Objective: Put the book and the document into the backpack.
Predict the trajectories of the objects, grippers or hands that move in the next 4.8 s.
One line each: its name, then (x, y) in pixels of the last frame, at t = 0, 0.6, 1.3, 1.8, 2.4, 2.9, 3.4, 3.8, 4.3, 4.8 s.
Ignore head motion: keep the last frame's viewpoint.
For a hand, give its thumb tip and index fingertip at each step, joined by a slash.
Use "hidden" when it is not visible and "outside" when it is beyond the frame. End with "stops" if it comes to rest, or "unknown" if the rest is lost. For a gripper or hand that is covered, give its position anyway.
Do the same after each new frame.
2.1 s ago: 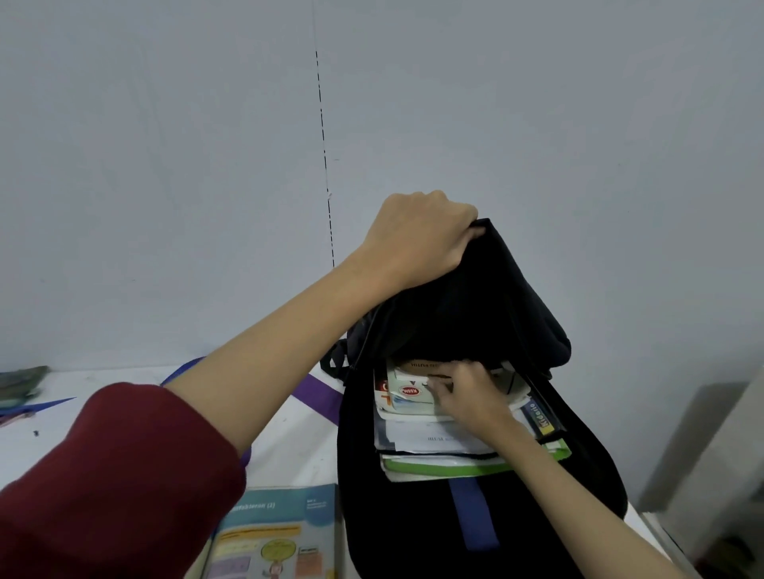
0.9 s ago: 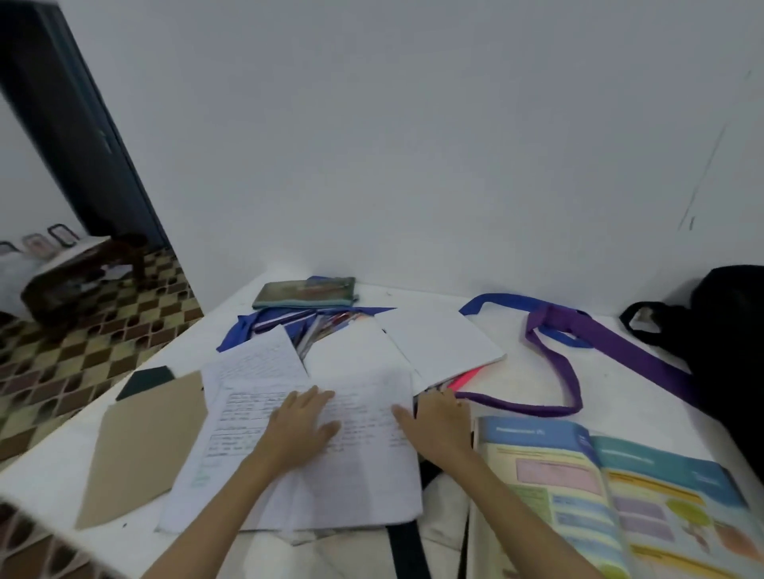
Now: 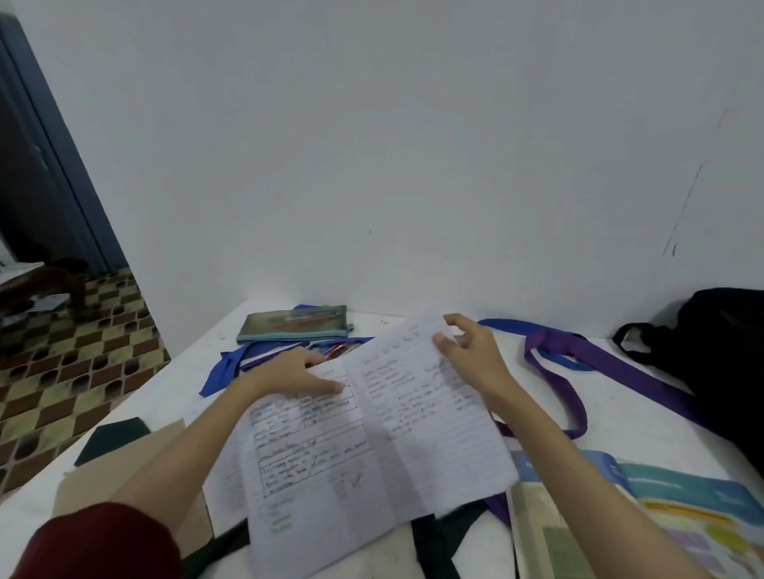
black backpack: (716, 364) (716, 364) (716, 364) (716, 364) outside outside outside outside outside outside
brown exercise book: (376, 442) (519, 347) (651, 354) outside outside outside outside outside outside outside
left hand: (354, 387)/(329, 389) (456, 268)/(470, 276) (642, 308)/(712, 307) outside outside outside outside outside outside outside
right hand: (436, 328)/(434, 320) (560, 268)/(561, 259) (737, 323)/(706, 343) outside outside outside outside outside outside outside

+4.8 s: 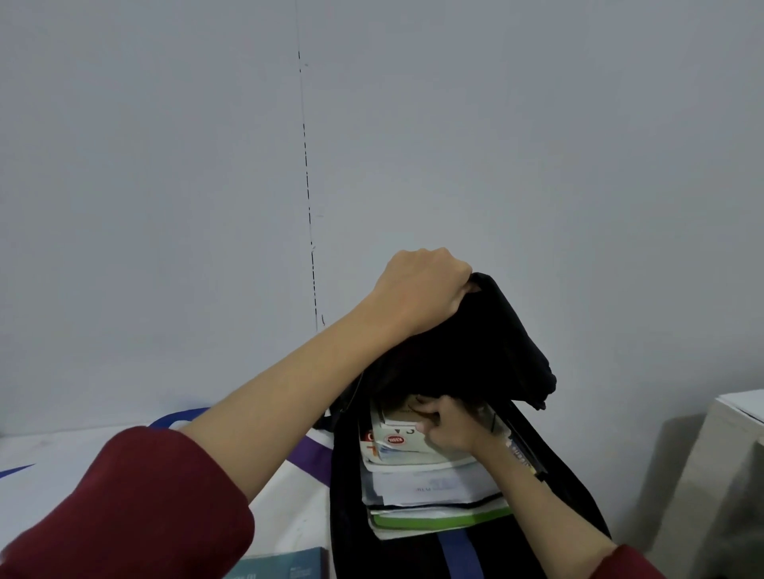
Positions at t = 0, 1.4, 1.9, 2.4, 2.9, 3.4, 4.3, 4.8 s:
black backpack: (460, 436) (233, 429) (233, 429) (233, 429) (233, 429) (233, 429) (233, 429) (435, 499)
white Buku Latihan exercise book: (44, 521) (44, 521) (3, 547) (4, 554) (82, 480) (100, 489) (336, 456) (592, 456)
left hand: (477, 269)/(447, 271) (49, 520)/(62, 523) outside outside outside (2, 464)/outside (266, 364)/(284, 346) outside/(458, 555)
right hand: (415, 424)/(408, 406) (136, 478)/(148, 497) outside (24, 537)/outside (89, 417)/(59, 450) (115, 496)/(145, 471) (317, 426)/(330, 431) (666, 468)/(656, 461)

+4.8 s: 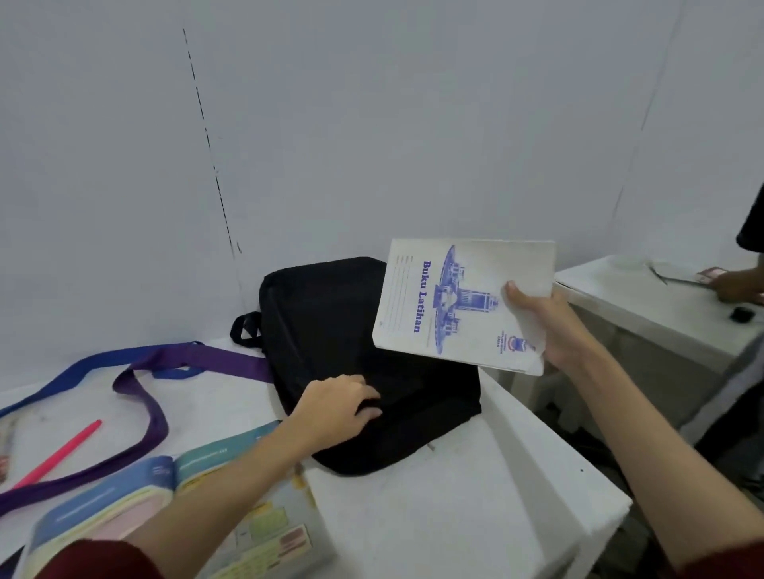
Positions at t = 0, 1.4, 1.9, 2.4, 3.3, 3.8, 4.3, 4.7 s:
black backpack: (364, 364) (379, 327) (371, 310) (372, 295) (381, 337) (372, 364) stops
white Buku Latihan exercise book: (466, 304) (366, 305) (349, 304) (342, 304) hidden hidden hidden hidden
left hand: (386, 402)/(386, 385) (377, 160)/(350, 172) (360, 159)/(342, 172) (359, 153)/(344, 165) (357, 204)/(335, 214) (74, 449)/(84, 451) unknown
right hand: (502, 287)/(497, 287) (390, 303)/(384, 297) (351, 311)/(371, 323) (354, 308)/(344, 303) (382, 268)/(386, 291) (178, 363)/(197, 385) outside outside

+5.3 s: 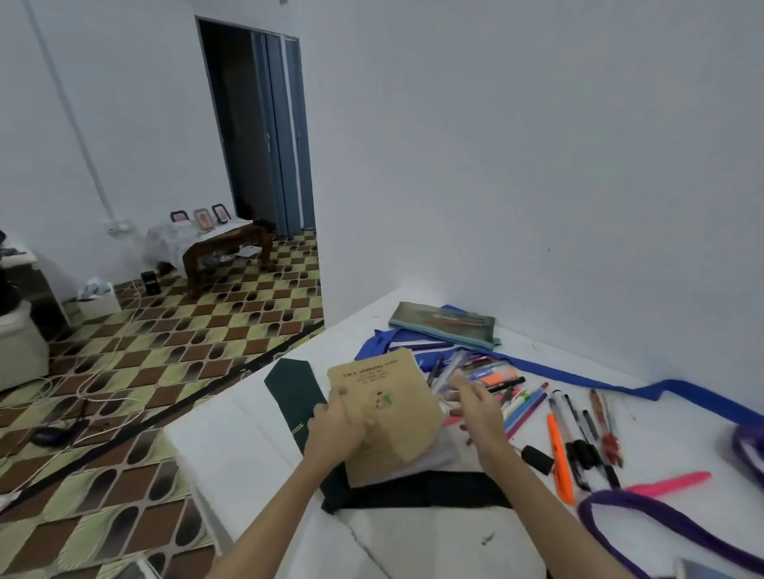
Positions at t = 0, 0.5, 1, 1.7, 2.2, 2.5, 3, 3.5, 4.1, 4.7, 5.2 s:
brown exercise book: (388, 415) (434, 357) outside hidden hidden hidden hidden hidden hidden outside hidden
left hand: (368, 421)/(343, 388) (408, 350)/(418, 346) outside outside unknown
right hand: (455, 371)/(443, 390) (464, 388)/(480, 364) outside unknown

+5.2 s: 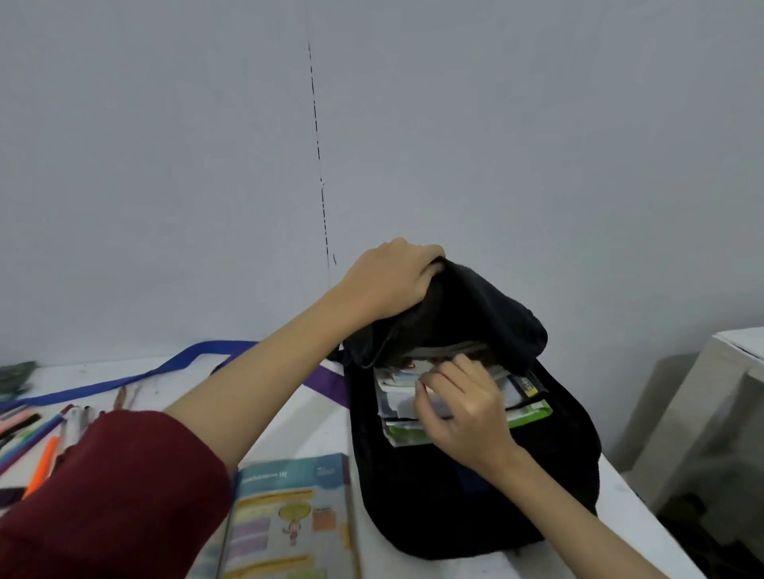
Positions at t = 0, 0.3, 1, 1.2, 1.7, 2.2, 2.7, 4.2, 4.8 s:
black backpack: (466, 412) (467, 399) (467, 399) (467, 399) (467, 399) (467, 399) (467, 399) (439, 408) (458, 402)
Matematik textbook: (281, 519) (281, 519) (228, 577) (215, 574) (298, 553) (283, 514) (358, 474) (512, 436) (471, 367)
left hand: (439, 259)/(438, 261) (366, 432)/(368, 429) (68, 568)/(71, 566) (74, 539)/(118, 539) (232, 568)/(225, 525) (232, 522)/(222, 473) (323, 422)/(327, 391) (405, 320)/(417, 328) (487, 236)/(483, 212)
right hand: (424, 372)/(427, 386) (318, 503)/(334, 514) outside/(210, 566) (204, 564)/outside (325, 525)/(334, 549) (327, 528)/(348, 505) (377, 455)/(374, 427) (570, 413)/(528, 392) (524, 365)/(513, 355)

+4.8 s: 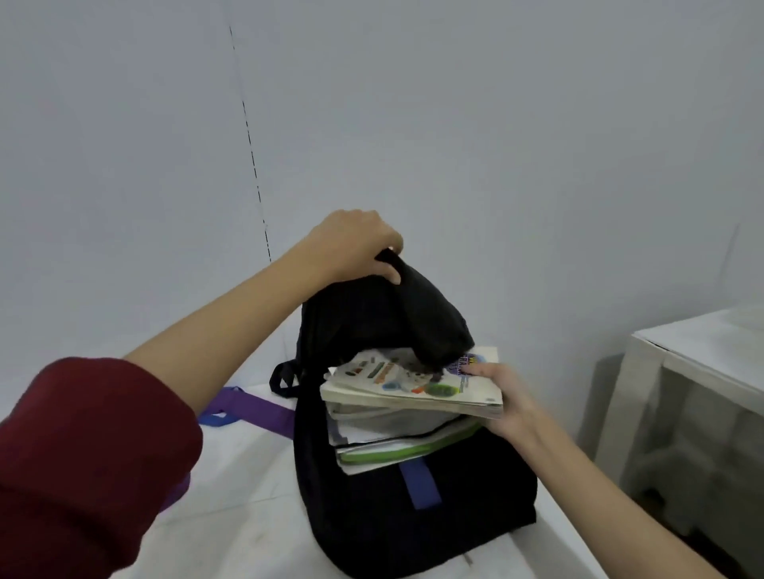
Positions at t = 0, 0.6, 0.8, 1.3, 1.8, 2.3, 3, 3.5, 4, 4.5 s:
black backpack: (406, 418) (407, 384) (406, 366) (398, 359) (402, 354) (395, 351) (403, 356) (402, 359) (403, 363) (405, 369)
Matematik textbook: (414, 382) (396, 360) (387, 359) stops
left hand: (407, 260)/(403, 239) (429, 207)/(395, 206) (427, 209)/(393, 214) (422, 195)/(390, 203) (428, 191)/(395, 200) (426, 203)/(391, 208) (424, 204)/(394, 210) (420, 207)/(390, 213) (426, 212)/(391, 218) (428, 215)/(393, 221)
right hand: (459, 374)/(449, 366) (405, 341)/(388, 344) (380, 337)/(374, 339) (407, 364)/(433, 364) (397, 360)/(396, 347) (418, 363)/(411, 352) (333, 378)/(340, 365) (385, 352)/(408, 349) (395, 358)/(417, 350) (392, 361)/(413, 350)

